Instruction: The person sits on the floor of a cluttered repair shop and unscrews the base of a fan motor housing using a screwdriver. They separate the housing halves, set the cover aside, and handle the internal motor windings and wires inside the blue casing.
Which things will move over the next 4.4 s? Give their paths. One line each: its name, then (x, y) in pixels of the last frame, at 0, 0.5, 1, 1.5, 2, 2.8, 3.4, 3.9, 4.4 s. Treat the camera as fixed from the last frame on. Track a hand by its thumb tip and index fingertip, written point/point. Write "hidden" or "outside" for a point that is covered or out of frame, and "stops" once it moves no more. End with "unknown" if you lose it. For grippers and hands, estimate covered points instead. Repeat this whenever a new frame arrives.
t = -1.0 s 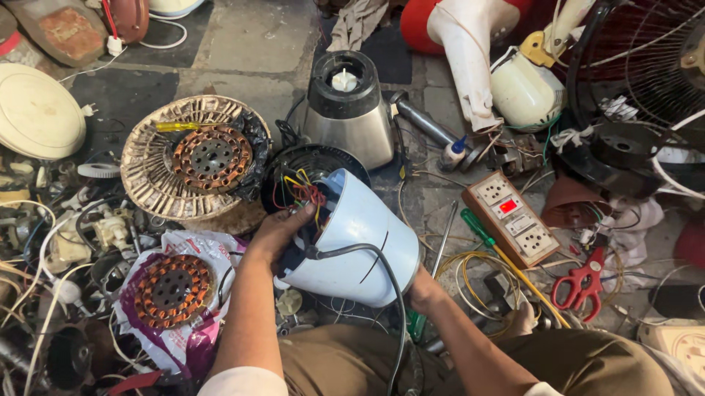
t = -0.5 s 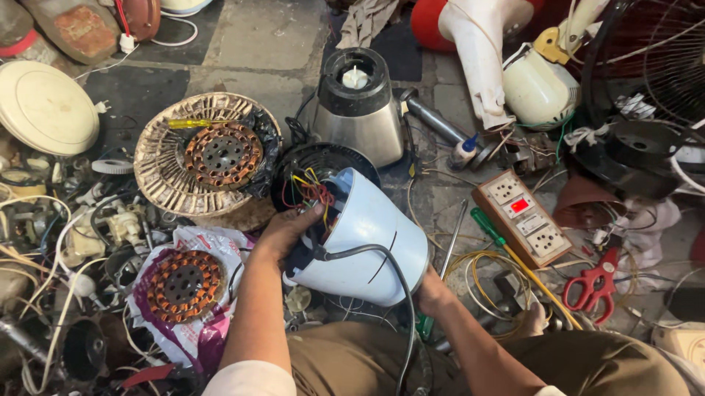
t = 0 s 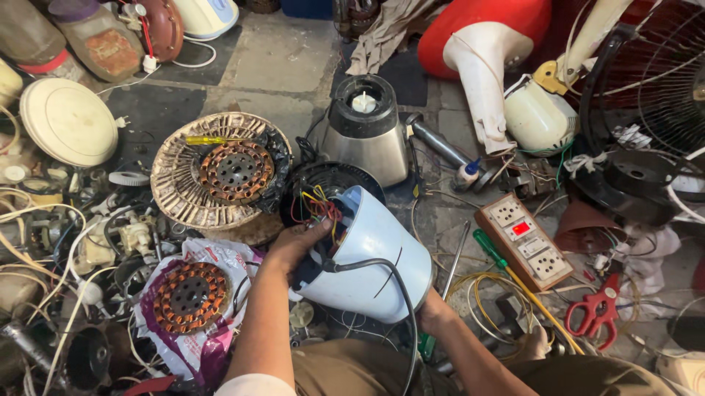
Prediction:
left hand: (331, 219)/(337, 224) (335, 217)/(334, 219) (333, 216)/(334, 216) (331, 214)/(333, 219) (333, 212)/(336, 215) (314, 198)/(329, 199) (312, 219)/(311, 222) (312, 204)/(315, 215) (310, 212)/(318, 213)
right hand: (401, 263)/(378, 269) (405, 261)/(383, 264) (402, 266)/(388, 261) (400, 264)/(383, 264) (399, 264)/(380, 265) (402, 263)/(389, 257) (399, 264)/(387, 257) (405, 262)/(386, 259) (401, 260)/(377, 258)

